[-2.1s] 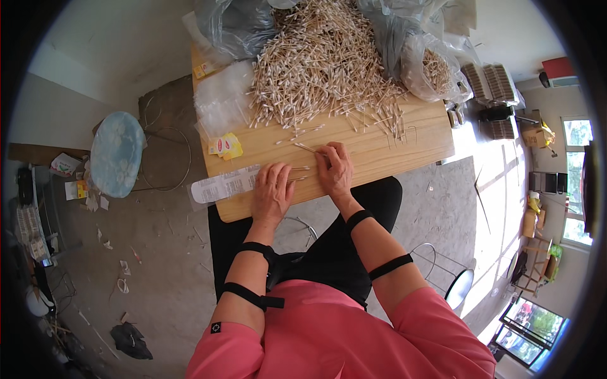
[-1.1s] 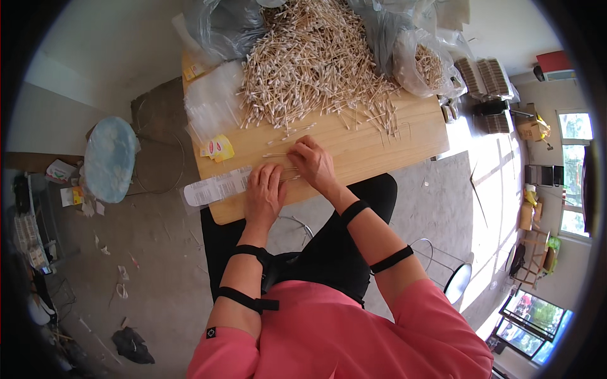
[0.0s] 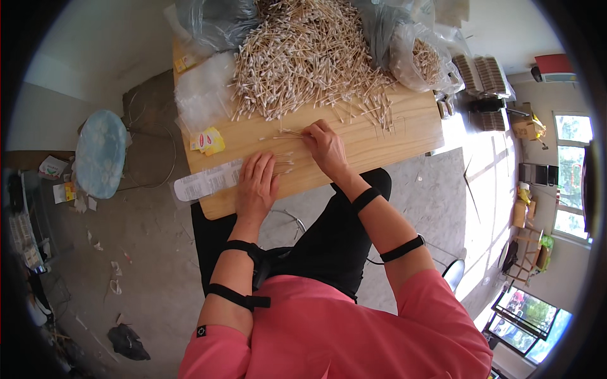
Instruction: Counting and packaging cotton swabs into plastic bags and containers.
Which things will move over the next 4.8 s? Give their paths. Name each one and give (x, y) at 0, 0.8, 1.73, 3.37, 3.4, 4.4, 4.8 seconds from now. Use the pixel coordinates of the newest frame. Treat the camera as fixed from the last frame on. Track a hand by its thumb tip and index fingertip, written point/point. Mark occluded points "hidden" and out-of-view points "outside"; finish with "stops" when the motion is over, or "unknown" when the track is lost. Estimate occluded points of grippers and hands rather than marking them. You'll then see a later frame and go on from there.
right hand: (304, 137)/(305, 133) (297, 139)/(299, 135) (311, 126)/(314, 126) (295, 169)/(293, 163) (294, 170)/(293, 164) (304, 150)/(305, 140) (304, 136)/(304, 131)

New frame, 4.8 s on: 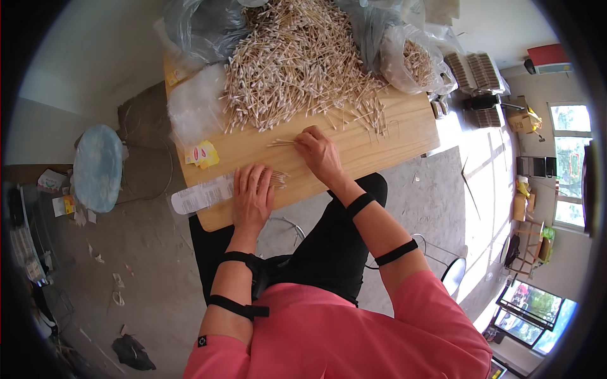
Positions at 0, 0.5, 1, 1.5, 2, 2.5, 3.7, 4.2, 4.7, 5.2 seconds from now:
left hand: (271, 189)/(270, 168) (270, 189)/(270, 168) (271, 188)/(270, 168) (272, 189)/(269, 167) (272, 189)/(269, 167) (270, 188)/(269, 166) (270, 188)/(269, 167) (265, 185)/(260, 166) (264, 187)/(261, 167) (262, 192)/(250, 162)
right hand: (298, 145)/(298, 140) (296, 138)/(297, 137) (298, 136)/(299, 133) (307, 147)/(310, 144) (302, 145)/(306, 135) (295, 155)/(302, 140) (291, 156)/(298, 141) (290, 153)/(294, 143) (292, 155)/(295, 143) (289, 153)/(290, 147)

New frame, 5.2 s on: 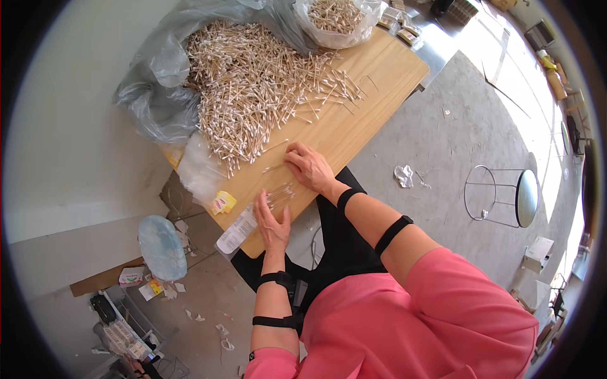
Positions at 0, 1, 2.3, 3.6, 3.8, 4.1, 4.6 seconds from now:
left hand: (286, 208)/(262, 190) (290, 207)/(266, 190) (283, 208)/(278, 200) (283, 208)/(274, 194) (283, 208)/(272, 191) stops
right hand: (289, 165)/(287, 160) (294, 168)/(291, 154) (303, 200)/(301, 191) (301, 190)/(296, 187) (301, 192)/(295, 189) (298, 190)/(293, 183) (285, 154)/(288, 151)

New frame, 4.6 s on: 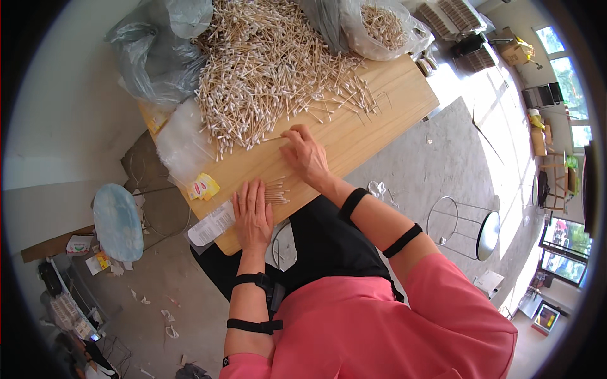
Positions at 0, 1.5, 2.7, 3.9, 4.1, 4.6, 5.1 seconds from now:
left hand: (269, 205)/(261, 181) (268, 205)/(260, 182) (280, 208)/(267, 179) (276, 206)/(270, 177) (273, 205)/(256, 172) (252, 192)/(229, 178) (240, 186)/(228, 171)
right hand: (284, 147)/(287, 145) (331, 129)/(334, 129) (296, 138)/(297, 135) (396, 225)/(406, 232) (417, 250)/(419, 252) (325, 170)/(321, 163) (293, 159)/(286, 149)

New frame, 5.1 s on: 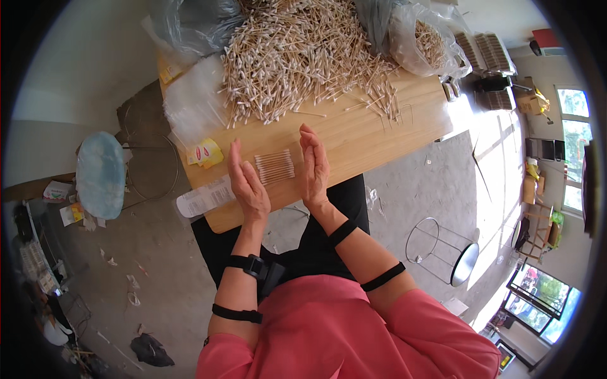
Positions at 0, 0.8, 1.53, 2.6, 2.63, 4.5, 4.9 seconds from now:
row of cotton swabs: (274, 167) (248, 181) (253, 176) (251, 178) (251, 178) (222, 188) (213, 198)
left hand: (246, 161)/(235, 142) (218, 201)/(209, 178) (230, 210)/(206, 190) (236, 206)/(212, 186) (246, 210)/(218, 188) (219, 194)/(215, 199) (190, 205)/(174, 207)
right hand: (307, 146)/(303, 134) (266, 195)/(256, 167) (270, 193)/(267, 187) (256, 191)/(247, 160) (256, 190)/(248, 160) (237, 194)/(225, 170) (230, 193)/(216, 170)

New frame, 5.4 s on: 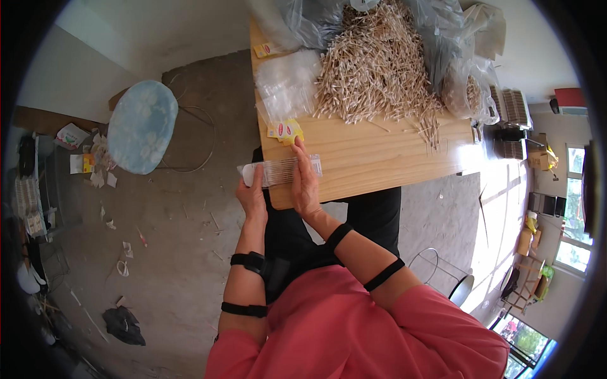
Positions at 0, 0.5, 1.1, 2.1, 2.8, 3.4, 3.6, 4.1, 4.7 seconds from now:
small yellow label card: (288, 131) (282, 130) (288, 124) (302, 191) (288, 168) (277, 170) (275, 170) stops
left hand: (259, 165)/(257, 165) (229, 172)/(230, 168) (264, 125)/(258, 121) (270, 198)/(263, 194) (252, 166)/(256, 169) (257, 165)/(256, 169) (257, 165)/(255, 169) (245, 165)/(249, 167) (253, 163)/(253, 167)
right hand: (298, 164)/(293, 143) (281, 139)/(282, 129) (284, 127)/(292, 123) (302, 189)/(304, 188) (296, 168)/(297, 163) (284, 166)/(289, 159) (281, 167)/(285, 160) (306, 157)/(303, 148) (289, 166)/(283, 154)

